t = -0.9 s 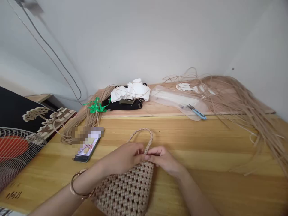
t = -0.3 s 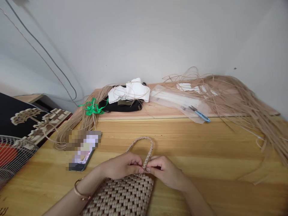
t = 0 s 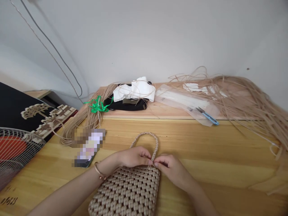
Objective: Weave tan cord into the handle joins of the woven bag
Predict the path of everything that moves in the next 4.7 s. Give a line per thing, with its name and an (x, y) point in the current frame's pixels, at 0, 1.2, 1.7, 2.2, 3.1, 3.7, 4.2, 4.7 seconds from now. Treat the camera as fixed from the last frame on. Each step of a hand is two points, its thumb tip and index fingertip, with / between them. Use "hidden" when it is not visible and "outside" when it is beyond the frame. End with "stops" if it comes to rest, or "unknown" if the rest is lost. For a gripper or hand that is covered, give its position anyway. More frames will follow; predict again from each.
tan woven bag: (128, 189) (144, 195) (144, 190) (145, 189) (142, 200) (141, 203) (142, 203) (141, 210)
left hand: (155, 165)/(149, 168) (157, 165)/(149, 170) (160, 166)/(151, 170) (156, 167)/(150, 170) (160, 179)/(153, 183) (154, 179)/(146, 185) (161, 181)/(154, 189) (169, 192)/(154, 199)
right hand: (150, 164)/(149, 160) (158, 166)/(157, 166) (158, 162)/(156, 159) (158, 164)/(157, 164) (161, 179)/(166, 183) (157, 179)/(159, 179) (157, 180)/(162, 184) (161, 188)/(165, 199)

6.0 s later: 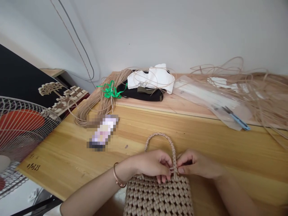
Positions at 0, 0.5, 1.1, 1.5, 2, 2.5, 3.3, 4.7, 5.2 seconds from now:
tan woven bag: (158, 194) (158, 193) (158, 193) (158, 193) (160, 195) (159, 196) (160, 190) (159, 213) outside
tan cord strand: hidden hidden hidden hidden (187, 177) (196, 183) hidden hidden hidden
left hand: (168, 175)/(172, 177) (179, 172)/(169, 176) (176, 172)/(170, 174) (176, 172)/(170, 174) (176, 171)/(171, 174) (174, 170)/(170, 174) (175, 170)/(172, 174) outside outside
right hand: (176, 172)/(173, 174) (176, 172)/(172, 173) (177, 171)/(172, 171) (177, 173)/(176, 175) (174, 165)/(176, 172) (175, 169)/(180, 176) (174, 167)/(178, 176) outside outside

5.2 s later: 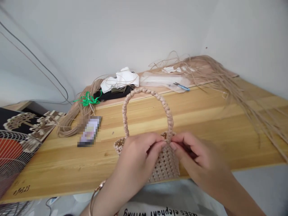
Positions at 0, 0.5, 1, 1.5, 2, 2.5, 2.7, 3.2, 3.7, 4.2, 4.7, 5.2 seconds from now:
tan woven bag: (158, 165) (162, 168) (153, 169) (144, 159) (147, 144) (151, 145) (150, 145) (148, 144) (146, 143) (145, 146) (144, 148) (145, 150)
tan cord strand: hidden (162, 147) (159, 145) (153, 132) (151, 120) (154, 124) (154, 123) (154, 122) (152, 123) (156, 123) (158, 125) (163, 127)
left hand: (162, 142)/(165, 148) (165, 148)/(168, 156) (157, 146)/(156, 157) (149, 133)/(150, 141) (145, 120)/(152, 123) (152, 125)/(154, 123) (153, 125)/(154, 123) (149, 123)/(157, 124) (149, 125)/(155, 120) (159, 124)/(154, 125) (159, 123)/(155, 127) (158, 125)/(154, 128)
right hand: (172, 143)/(171, 148) (174, 147)/(167, 140) (169, 147)/(167, 158) (158, 131)/(159, 141) (154, 119)/(156, 124) (155, 118)/(157, 124) (156, 117)/(158, 123) (157, 120)/(157, 124) (158, 120)/(159, 123) (158, 124)/(158, 125) (161, 125)/(163, 131) (161, 127)/(164, 131)

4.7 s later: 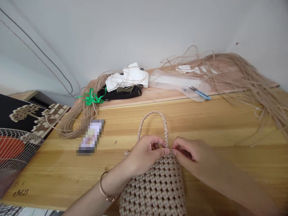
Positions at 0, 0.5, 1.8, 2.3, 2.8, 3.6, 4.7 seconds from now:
tan cord strand: (171, 151) (178, 153) (185, 152) (183, 153) (183, 151) (171, 153) (164, 145)
left hand: (175, 151)/(167, 152) (172, 150)/(166, 153) (168, 147)/(163, 150) (167, 145)/(162, 149) (169, 145)/(164, 147) (173, 151)/(169, 151) (174, 151)/(173, 149)
right hand: (175, 150)/(178, 159) (175, 151)/(178, 158) (200, 162)/(201, 171) (199, 163)/(199, 174) unknown

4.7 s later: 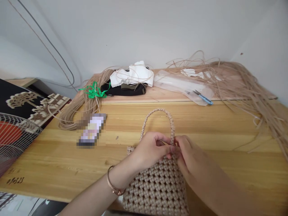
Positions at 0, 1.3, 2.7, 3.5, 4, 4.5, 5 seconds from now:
tan woven bag: (157, 183) (148, 187) (150, 185) (152, 182) (154, 177) (163, 172) (174, 192)
tan cord strand: (167, 144) (171, 158) (165, 157) (169, 156) (167, 149) (172, 147) (189, 169)
left hand: (177, 150)/(176, 148) (172, 160)/(167, 162) (166, 154)/(164, 157) (168, 154)/(165, 157) (166, 149)/(165, 151) (171, 145)/(168, 150) (182, 168)/(181, 179)
right hand: (181, 152)/(174, 153) (173, 154)/(173, 162) (166, 154)/(168, 165) (171, 154)/(169, 164) (170, 147)/(175, 157) (172, 143)/(176, 153) (193, 168)/(194, 181)

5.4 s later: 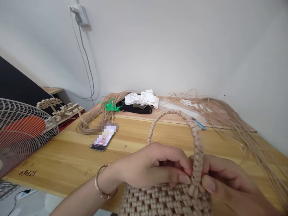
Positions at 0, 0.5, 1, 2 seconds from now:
tan woven bag: (166, 201) (167, 210) (173, 190) (154, 172)
tan cord strand: (196, 182) (196, 184) (190, 167) (168, 154)
left hand: (186, 178)/(187, 183) (190, 183)/(187, 188) (178, 167)/(178, 171) (168, 153)/(166, 152)
right hand: (198, 174)/(196, 185) (200, 179)/(201, 192) (185, 170)/(188, 177) (168, 151)/(166, 156)

